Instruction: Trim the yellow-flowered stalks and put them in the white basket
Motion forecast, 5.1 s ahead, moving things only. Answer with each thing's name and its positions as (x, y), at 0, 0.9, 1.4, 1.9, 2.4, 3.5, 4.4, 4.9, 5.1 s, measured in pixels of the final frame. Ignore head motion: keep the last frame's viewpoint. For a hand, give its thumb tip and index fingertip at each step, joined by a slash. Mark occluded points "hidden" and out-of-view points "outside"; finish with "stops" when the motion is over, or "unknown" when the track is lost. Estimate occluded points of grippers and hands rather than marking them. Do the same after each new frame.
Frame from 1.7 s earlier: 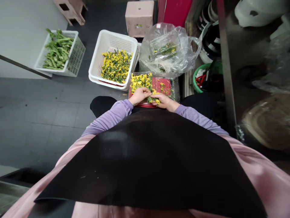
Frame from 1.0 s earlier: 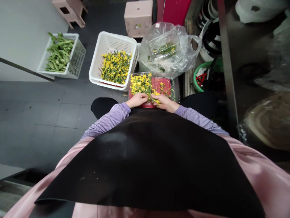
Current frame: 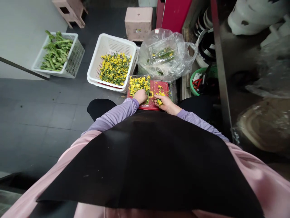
bunch of yellow-flowered stalks: (159, 100) (158, 100) (160, 101) (160, 101) (152, 98) (157, 95) (157, 96) (169, 95) (165, 97)
left hand: (146, 95)/(145, 94) (145, 98)/(144, 101) (150, 89)/(149, 91) (148, 93)/(146, 94) (146, 97)/(146, 100) (151, 98)/(149, 100) (149, 96)/(148, 98) (141, 100)/(141, 101) (144, 100)/(145, 101)
right hand: (152, 96)/(154, 95) (152, 95)/(154, 96) (154, 94)/(158, 96) (154, 95)/(156, 96) (144, 94)/(146, 95) (149, 89)/(154, 93) (149, 91)/(153, 95) (165, 85)/(167, 89) (161, 88)/(163, 91)

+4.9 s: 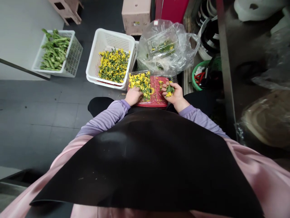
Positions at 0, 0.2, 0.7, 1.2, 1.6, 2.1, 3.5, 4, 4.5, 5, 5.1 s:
bunch of yellow-flowered stalks: (169, 91) (166, 94) (158, 90) (156, 93) (161, 97) (161, 96) (157, 93) (151, 95) (154, 95) (161, 93) (163, 93)
left hand: (141, 97)/(142, 98) (144, 97)/(145, 99) (145, 98)/(144, 98) (147, 96)/(147, 97) (146, 93)/(147, 92) (147, 92)/(147, 93) (143, 90)/(141, 90) (147, 89)/(144, 89) (144, 95)/(144, 94) (142, 93)/(141, 98) (142, 93)/(141, 96)
right hand: (165, 80)/(168, 85) (161, 84)/(163, 88) (149, 89)/(153, 89) (147, 91)/(152, 92) (155, 90)/(157, 92) (155, 91)/(157, 93) (150, 90)/(152, 90) (142, 94)/(146, 94) (146, 93)/(149, 93) (152, 90)/(155, 90) (157, 88)/(159, 88)

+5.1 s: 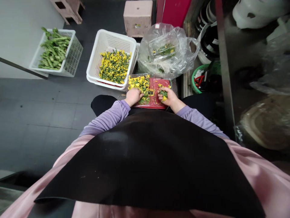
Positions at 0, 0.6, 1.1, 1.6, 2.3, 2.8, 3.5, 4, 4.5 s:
bunch of yellow-flowered stalks: (164, 94) (152, 94) (154, 94) (162, 97) (153, 99) (160, 100) (156, 100) (160, 97) (159, 98)
left hand: (143, 94)/(141, 97) (150, 94)/(146, 95) (144, 92)/(144, 97) (144, 97)/(144, 96) (145, 102)/(146, 103) (144, 91)/(142, 90) (148, 100)/(148, 104) (145, 88)/(143, 89) unknown
right hand: (157, 89)/(159, 89) (146, 97)/(147, 96) (148, 97)/(150, 95) (154, 93)/(157, 93) (149, 104)/(148, 102) (152, 97)/(154, 97) (147, 97)/(150, 98) (153, 90)/(156, 93) (153, 95)/(155, 94)

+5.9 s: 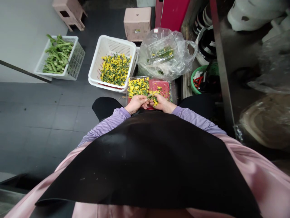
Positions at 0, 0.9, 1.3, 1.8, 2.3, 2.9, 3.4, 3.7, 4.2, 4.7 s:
bunch of yellow-flowered stalks: (154, 99) (160, 99) (160, 99) (149, 95) (151, 96) (154, 99) (152, 99) (153, 100) (151, 99) (151, 98)
left hand: (149, 99)/(149, 102) (141, 97)/(142, 98) (146, 93)/(146, 93) (144, 96)/(143, 99) (146, 97)/(145, 98) (147, 95)/(146, 96) (146, 99)/(145, 101) (145, 95)/(145, 97) (145, 95)/(145, 96) (140, 101)/(143, 103)
right hand: (147, 95)/(148, 97) (154, 94)/(155, 94) (152, 95)/(154, 95) (143, 90)/(145, 90) (145, 89)/(147, 88) (147, 96)/(148, 95) (146, 96)/(147, 95) (147, 96)/(146, 96) (144, 101)/(145, 97) (147, 103)/(147, 98)

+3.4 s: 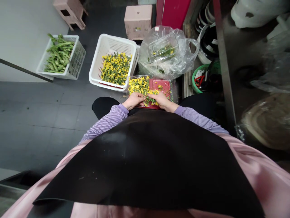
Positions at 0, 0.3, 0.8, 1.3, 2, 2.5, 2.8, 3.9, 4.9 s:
bunch of yellow-flowered stalks: (153, 98) (154, 99) (152, 98) (151, 97) (162, 97) (160, 98) (155, 95) (153, 99) (151, 94)
left hand: (147, 98)/(146, 101) (145, 95)/(145, 96) (146, 94)/(146, 95) (141, 100)/(143, 103) (149, 98)/(148, 97) (153, 95)/(151, 96) (151, 97)/(148, 99) (148, 95)/(146, 99) (146, 94)/(145, 96)
right hand: (146, 95)/(148, 94) (148, 95)/(147, 95) (144, 100)/(145, 96) (147, 102)/(147, 97) (155, 94)/(157, 92) (153, 95)/(154, 93) (148, 94)/(151, 91) (149, 92)/(149, 92) (149, 98)/(150, 96)

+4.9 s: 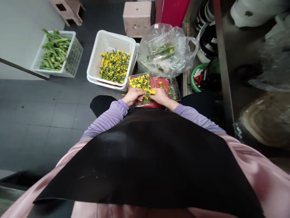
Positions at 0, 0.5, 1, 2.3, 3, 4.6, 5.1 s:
bunch of yellow-flowered stalks: (151, 93) (152, 96) (150, 96) (164, 93) (162, 98) (155, 91) (135, 57)
right hand: (149, 97)/(150, 95) (148, 97)/(147, 94) (148, 100)/(144, 96) (159, 87)/(160, 87) (157, 92)/(158, 92) (147, 90)/(149, 87) (128, 45)/(128, 51)

